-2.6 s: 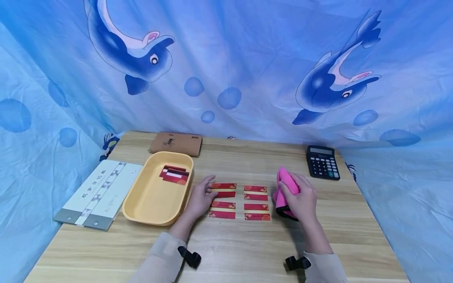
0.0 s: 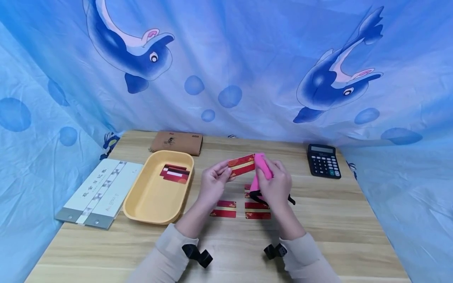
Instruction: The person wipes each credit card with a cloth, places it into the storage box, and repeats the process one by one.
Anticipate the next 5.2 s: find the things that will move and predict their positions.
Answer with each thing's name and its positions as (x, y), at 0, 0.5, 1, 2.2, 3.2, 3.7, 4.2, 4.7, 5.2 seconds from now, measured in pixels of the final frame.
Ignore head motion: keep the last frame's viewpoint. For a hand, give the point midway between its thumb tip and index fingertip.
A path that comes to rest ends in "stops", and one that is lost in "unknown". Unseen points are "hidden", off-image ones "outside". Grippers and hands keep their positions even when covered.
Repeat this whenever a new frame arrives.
pink cloth with black edging: (260, 175) (264, 177) (265, 180) (256, 180) (251, 171) (241, 176) (263, 177) (271, 177) (276, 179)
red card with gold stripe: (242, 165) (230, 167) (217, 162) (228, 163) (238, 163) (235, 162) (228, 164) (214, 170) (188, 157)
left hand: (227, 165) (224, 169) (215, 160) (212, 165) (226, 168) (227, 170) (210, 166) (194, 164) (169, 157)
right hand: (257, 161) (260, 162) (262, 163) (252, 167) (245, 159) (236, 166) (259, 162) (268, 163) (275, 164)

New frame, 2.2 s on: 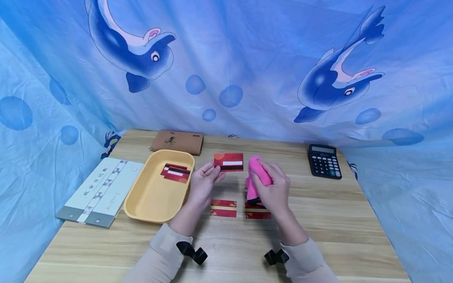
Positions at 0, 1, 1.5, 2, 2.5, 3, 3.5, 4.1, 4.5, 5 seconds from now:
pink cloth with black edging: (256, 179) (252, 170) (242, 175) (263, 177) (271, 177) (277, 179) (277, 181) (278, 182) (279, 182) (282, 183)
red card with gold stripe: (229, 162) (239, 162) (236, 161) (229, 163) (215, 169) (189, 155) (172, 163) (175, 171) stops
left hand: (213, 165) (227, 168) (228, 169) (211, 165) (195, 163) (169, 156) (153, 162) (155, 168) (153, 168) (171, 159)
right hand: (252, 167) (246, 159) (237, 165) (260, 162) (269, 162) (275, 164) (276, 165) (278, 165) (278, 166) (281, 166)

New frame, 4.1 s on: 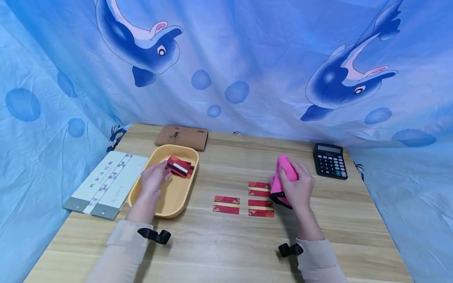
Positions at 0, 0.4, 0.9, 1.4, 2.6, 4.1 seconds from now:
pink cloth with black edging: (282, 180) (283, 180) (286, 181) (290, 185) (299, 197) (301, 201)
left hand: (160, 163) (157, 162) (175, 154) (209, 167) (238, 186) (250, 190)
right hand: (282, 163) (283, 164) (286, 165) (291, 168) (301, 181) (303, 186)

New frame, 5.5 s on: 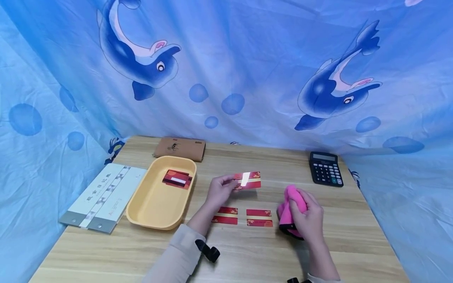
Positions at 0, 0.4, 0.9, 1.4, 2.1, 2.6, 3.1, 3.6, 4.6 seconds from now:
pink cloth with black edging: (291, 209) (285, 211) (272, 198) (264, 187) (259, 183) (260, 182) (266, 188) stops
red card with gold stripe: (247, 180) (248, 179) (250, 178) (249, 176) (246, 173) (245, 174) (233, 170) (219, 173) (231, 173)
left hand: (234, 181) (234, 178) (235, 177) (236, 174) (234, 175) (233, 175) (222, 176) (219, 173) (218, 171)
right hand: (291, 194) (284, 194) (270, 184) (262, 173) (253, 170) (256, 168) (265, 170) (265, 173) (260, 174)

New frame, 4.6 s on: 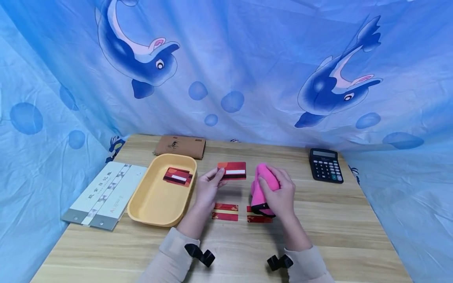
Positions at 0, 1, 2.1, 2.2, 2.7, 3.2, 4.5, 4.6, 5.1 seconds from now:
pink cloth with black edging: (263, 187) (241, 182) (239, 185) (248, 180) (246, 183) (261, 183) (278, 192) stops
red card with gold stripe: (231, 171) (243, 167) (245, 167) (237, 172) (237, 175) (238, 172) (191, 157) (186, 158) (182, 166)
left hand: (219, 169) (228, 172) (227, 176) (227, 176) (230, 179) (222, 174) (173, 158) (170, 159) (165, 164)
right hand: (260, 172) (236, 170) (234, 172) (241, 168) (241, 170) (258, 170) (276, 176) stops

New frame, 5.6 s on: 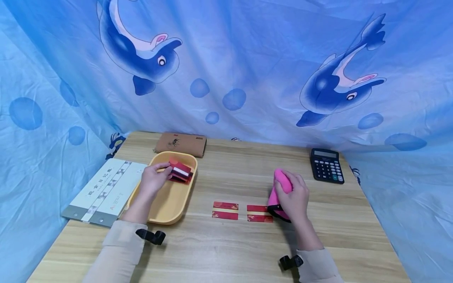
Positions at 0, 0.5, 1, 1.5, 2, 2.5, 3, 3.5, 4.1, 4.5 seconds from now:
pink cloth with black edging: (280, 192) (279, 192) (280, 193) (282, 194) (285, 195) (287, 197) stops
left hand: (165, 167) (166, 169) (165, 166) (171, 155) (210, 179) (217, 203) (216, 211) (217, 207) (219, 209) (217, 203)
right hand: (277, 176) (277, 177) (277, 178) (280, 178) (282, 179) (285, 180) stops

